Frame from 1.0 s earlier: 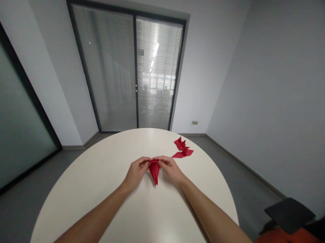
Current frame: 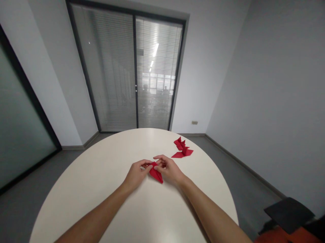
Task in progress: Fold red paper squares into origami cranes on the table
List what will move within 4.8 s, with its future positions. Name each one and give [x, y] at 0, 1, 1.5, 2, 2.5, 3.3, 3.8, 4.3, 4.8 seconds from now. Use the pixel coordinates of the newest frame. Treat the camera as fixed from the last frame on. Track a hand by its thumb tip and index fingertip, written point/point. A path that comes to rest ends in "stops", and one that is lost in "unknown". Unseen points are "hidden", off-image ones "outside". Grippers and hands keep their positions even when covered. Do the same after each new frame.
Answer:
red origami paper crane: [155, 172] [155, 167] [153, 162] [153, 163] [152, 163] [152, 163] [152, 163] [152, 164] [153, 167]
left hand: [152, 166]/[153, 165] [154, 167]/[153, 167] [153, 164]/[151, 164] [152, 165]/[149, 160] [150, 164]/[150, 164] [151, 165]/[149, 160] [151, 165]/[150, 158] [151, 165]/[150, 162] [152, 165]/[151, 163]
right hand: [156, 168]/[154, 159] [158, 161]/[159, 156] [154, 166]/[154, 162] [155, 165]/[158, 160] [157, 165]/[154, 164] [156, 167]/[154, 159] [155, 165]/[153, 159] stops

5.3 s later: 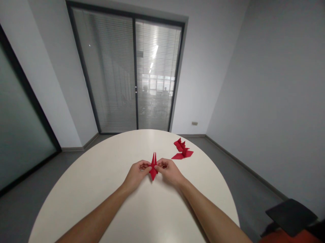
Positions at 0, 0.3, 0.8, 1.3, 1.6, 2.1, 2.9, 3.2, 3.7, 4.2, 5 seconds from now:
left hand: [152, 167]/[152, 165] [154, 170]/[153, 168] [153, 170]/[155, 168] [152, 168]/[154, 167] [152, 168]/[154, 167] [152, 167]/[154, 164] [153, 168]/[157, 164] [153, 168]/[157, 165] [151, 167]/[155, 164] [152, 167]/[152, 164] [155, 174]/[153, 162]
right hand: [154, 166]/[155, 167] [159, 160]/[157, 154] [160, 159]/[161, 160] [158, 162]/[159, 163] [158, 162]/[157, 160] [158, 160]/[158, 160] [158, 162]/[155, 160] [157, 162]/[156, 161] [157, 161]/[157, 158] [158, 160]/[158, 155] [160, 159]/[160, 154]

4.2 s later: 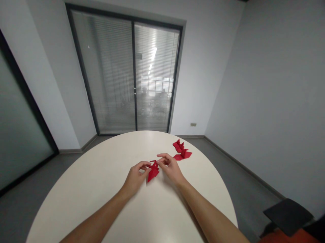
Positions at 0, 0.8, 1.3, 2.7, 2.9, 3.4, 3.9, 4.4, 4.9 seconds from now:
red origami paper crane: [153, 172] [154, 175] [148, 164] [151, 163] [150, 163] [151, 168] [152, 169] [166, 156] [182, 160]
left hand: [151, 168]/[152, 166] [154, 176]/[152, 164] [149, 165]/[145, 159] [152, 168]/[147, 160] [150, 167]/[146, 161] [149, 167]/[148, 165] [149, 166]/[149, 164] [149, 167]/[147, 165] [148, 170]/[149, 167]
right hand: [157, 161]/[157, 156] [159, 160]/[160, 156] [154, 168]/[155, 167] [152, 169]/[154, 172] [155, 166]/[156, 161] [155, 165]/[153, 167] [154, 166]/[155, 168] [169, 157]/[172, 157] [188, 162]/[189, 163]

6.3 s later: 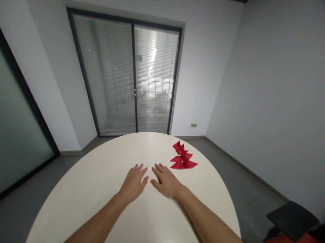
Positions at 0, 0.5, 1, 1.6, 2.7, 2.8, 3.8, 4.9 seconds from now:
red origami paper crane: [184, 163] [184, 163] [178, 161] [169, 164] [152, 173] stops
left hand: [146, 177]/[147, 168] [146, 177]/[147, 169] [146, 177]/[147, 169] [149, 172]/[151, 165] [150, 167]/[154, 166] [152, 167]/[156, 166] [152, 169]/[153, 165] [148, 166]/[149, 167]
right hand: [152, 181]/[152, 167] [152, 181]/[152, 167] [175, 158]/[174, 155] [175, 157]/[175, 160] [153, 168]/[156, 166] [154, 167]/[157, 166] [154, 173]/[156, 170] [154, 171]/[154, 167]

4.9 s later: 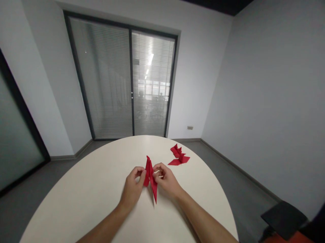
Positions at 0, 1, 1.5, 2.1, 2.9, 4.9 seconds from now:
red origami paper crane: [150, 177] [159, 178] [158, 173] [154, 176] [153, 180] [158, 186]
left hand: [146, 170]/[147, 172] [156, 181]/[157, 182] [153, 177]/[155, 177] [152, 177]/[151, 181] [154, 180]/[149, 177] [162, 177]/[156, 181]
right hand: [152, 176]/[153, 172] [164, 159]/[166, 159] [161, 161]/[161, 163] [152, 176]/[151, 164] [151, 175]/[154, 173] unknown

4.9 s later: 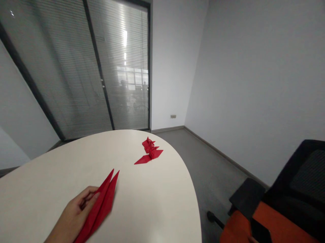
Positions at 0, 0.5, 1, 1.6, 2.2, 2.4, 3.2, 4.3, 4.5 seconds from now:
red origami paper crane: [101, 205] [95, 214] [94, 199] [92, 192] [94, 194] [94, 190] [99, 191] [84, 184] [83, 182]
left hand: [103, 193]/[103, 194] [100, 199]/[102, 194] [92, 194]/[96, 185] [85, 188]/[89, 186] [86, 187]/[96, 185] [84, 187]/[95, 184] [83, 194]/[87, 195] [78, 184]/[81, 184] [72, 181]/[75, 183]

